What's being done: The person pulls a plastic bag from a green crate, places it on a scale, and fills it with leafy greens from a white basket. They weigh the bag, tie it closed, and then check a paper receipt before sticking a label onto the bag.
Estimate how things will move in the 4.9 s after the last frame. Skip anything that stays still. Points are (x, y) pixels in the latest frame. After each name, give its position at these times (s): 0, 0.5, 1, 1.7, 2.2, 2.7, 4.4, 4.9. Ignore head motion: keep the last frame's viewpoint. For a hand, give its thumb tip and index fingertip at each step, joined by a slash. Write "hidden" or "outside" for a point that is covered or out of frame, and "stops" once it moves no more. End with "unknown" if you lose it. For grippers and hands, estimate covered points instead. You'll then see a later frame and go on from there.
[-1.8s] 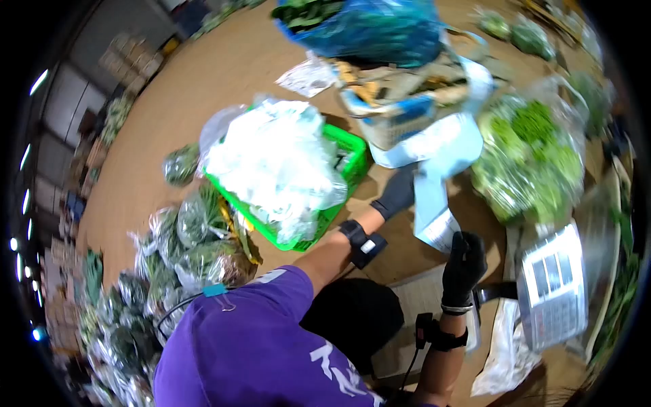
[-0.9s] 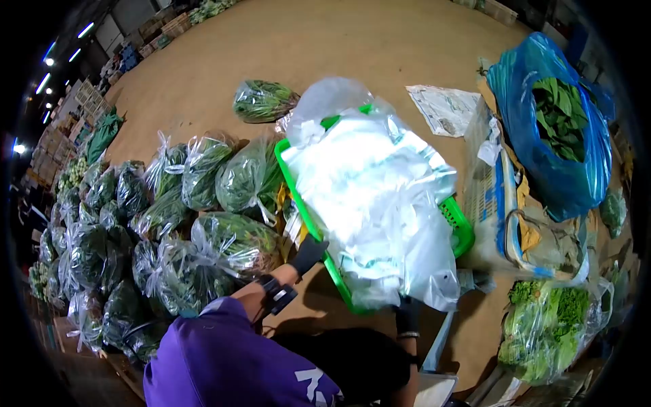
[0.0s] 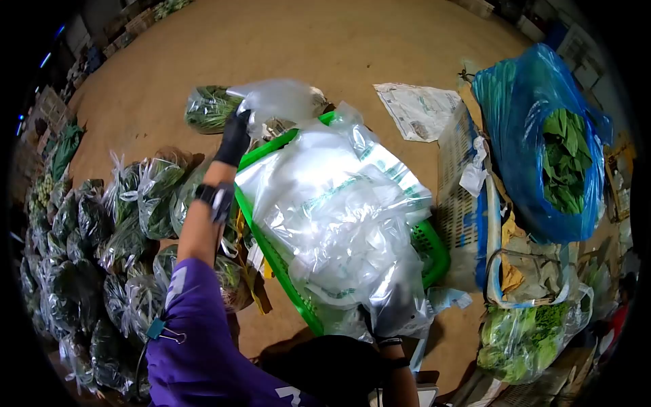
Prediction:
clear plastic bag: (280, 104) (420, 246) (402, 252) (442, 286) (448, 343) (387, 282) (463, 383) outside
crumpled spare plastic bags: hidden hidden hidden (346, 276) (369, 267) (395, 246) (383, 286) (395, 298)
left hand: (250, 111)/(253, 106) (329, 299)/(337, 273) (344, 335)/(350, 328) (283, 259)/(292, 240) (351, 266)/(359, 241) (400, 343)/(416, 321) (361, 212)/(366, 204) (418, 263)/(422, 257)
right hand: (379, 293)/(400, 282) (394, 383)/(390, 384) (429, 345)/(426, 339) (479, 345)/(484, 335) (485, 372)/(500, 353) (433, 358)/(453, 336) outside outside

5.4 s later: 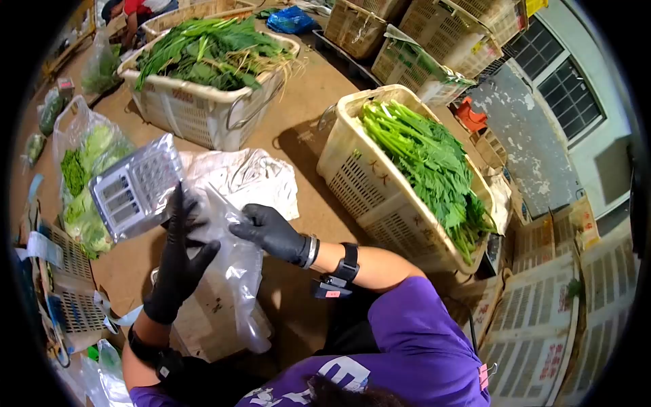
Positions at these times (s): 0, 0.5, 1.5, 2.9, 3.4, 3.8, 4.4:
clear plastic bag: (234, 259) (329, 208) (280, 221) (185, 336) (202, 334) (131, 342) (269, 291)
left hand: (216, 243)/(186, 192) (335, 195)/(324, 200) (283, 221)/(283, 219) (182, 357)/(186, 353) (214, 351)/(214, 351) (134, 380)/(132, 354) (192, 297)/(186, 286)
right hand: (233, 226)/(241, 227) (329, 191)/(325, 188) (297, 214)/(292, 208) (164, 160)/(164, 164) (157, 160)/(160, 155) (156, 170)/(166, 136) (293, 233)/(293, 225)

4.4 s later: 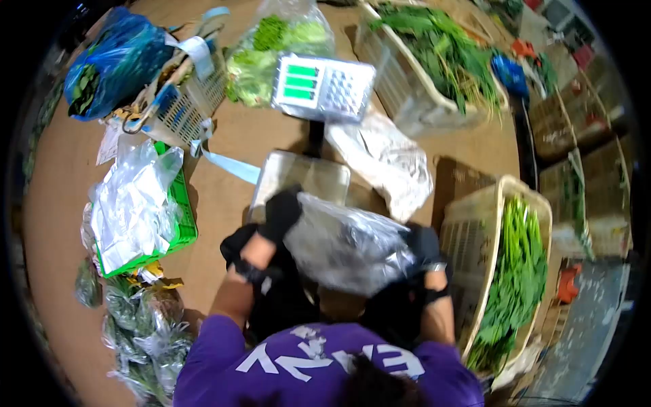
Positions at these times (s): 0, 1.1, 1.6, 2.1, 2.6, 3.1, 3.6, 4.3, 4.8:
clear plastic bag: (349, 246) (386, 237) (388, 239) (413, 247) (406, 249) (413, 221) (488, 160) (454, 226) (398, 254)
bunch of leafy greens: hidden hidden (518, 250) (505, 244) (503, 241) (549, 269) (487, 272) (412, 218) (393, 260)
left hand: (297, 197)/(301, 186) (354, 194)/(362, 199) (349, 224)/(354, 223) (390, 231)/(393, 232) (381, 229)/(380, 231) (390, 185)/(398, 188) (476, 130)/(479, 128) (387, 238)/(386, 223) (366, 236)/(363, 236)
right hand: (401, 230)/(405, 225) (483, 240)/(478, 234) (517, 221)/(527, 220) (502, 222)/(521, 209) (501, 219)/(510, 214) (573, 256)/(580, 248) (525, 230)/(512, 208) (449, 199)/(449, 196) (407, 239)/(410, 236)

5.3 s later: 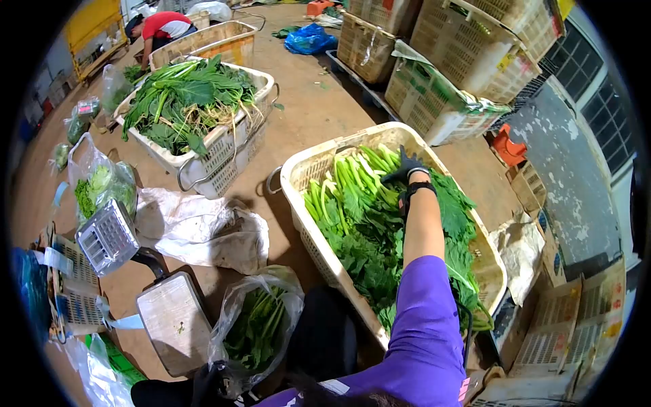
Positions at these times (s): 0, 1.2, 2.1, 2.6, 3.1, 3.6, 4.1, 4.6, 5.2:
clear plastic bag: (256, 326) (257, 329) (243, 321) (243, 325) (258, 321) (320, 312) stops
bunch of leafy greens: (407, 188) (408, 193) (266, 350) (248, 332) (260, 319) hidden hidden hidden hidden
bunch of leafy greens: hidden hidden hidden (450, 287) (450, 287) (492, 250) (427, 273) (423, 274) (427, 283)
left hand: (230, 385)/(221, 362) (216, 365)/(224, 369) (212, 367)/(211, 351) (209, 370)/(208, 350) (205, 361)/(206, 347) (341, 335)/(355, 316) (436, 351)/(450, 339) (449, 311)/(475, 292) (463, 308)/(497, 303)
right hand: (387, 174)/(401, 143) (405, 175)/(409, 153) (258, 306)/(250, 306) (265, 290)/(274, 288) (457, 306)/(471, 265) (538, 303)/(544, 292) (461, 312)/(480, 278) (478, 293)/(482, 283) (474, 309)/(471, 307)

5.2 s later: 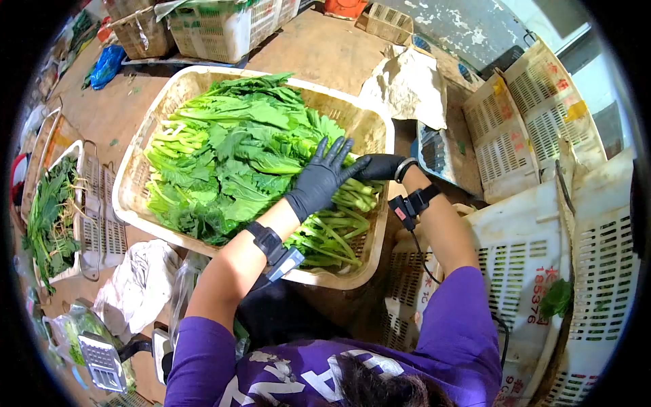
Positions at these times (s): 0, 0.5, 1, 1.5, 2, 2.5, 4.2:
clear plastic bag: (191, 285) (191, 285) (191, 285) (191, 285) (210, 313) (192, 317) (210, 310)
bunch of leafy greens: (310, 173) (295, 147) (191, 167) (226, 293) (306, 296) (294, 318) (229, 303)
left hand: (336, 181)/(367, 153) (297, 177)/(286, 98) (61, 264)/(40, 188) (93, 331)/(94, 298) (215, 366)/(192, 365) (185, 367)/(174, 348) (160, 379)/(159, 364)
right hand: (353, 173)/(355, 170) (338, 184)/(312, 110) (91, 296)/(26, 163) (144, 307)/(123, 280) (256, 310)/(252, 292) (246, 319)/(246, 306) (215, 263)/(217, 255)

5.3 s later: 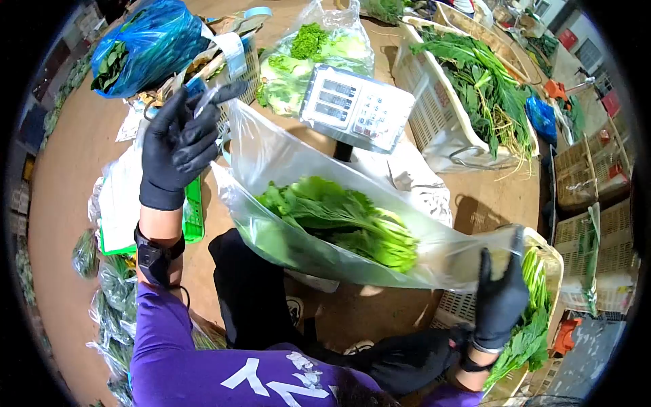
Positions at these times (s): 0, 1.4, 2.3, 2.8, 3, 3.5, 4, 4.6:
clear plastic bag: (331, 224) (278, 220) (217, 226) (216, 225) (222, 224) (262, 220) (300, 217) (270, 225)
bunch of leafy greens: (336, 219) (258, 211) (270, 254) (265, 252) (259, 259) (270, 235) (296, 226) (284, 233)
left hand: (181, 89)/(227, 94) (204, 186)/(226, 166) (268, 230)/(266, 213) (310, 224)/(307, 219) (312, 239)/(309, 235) (281, 167)/(288, 152) (266, 177)/(261, 173) (298, 176)/(305, 175)
right hand: (490, 256)/(521, 229) (367, 246)/(379, 232) (340, 274)/(345, 238) (313, 232)/(287, 179) (306, 253)/(269, 193) (311, 241)/(308, 232) (385, 247)/(372, 258) (317, 197)/(309, 183)

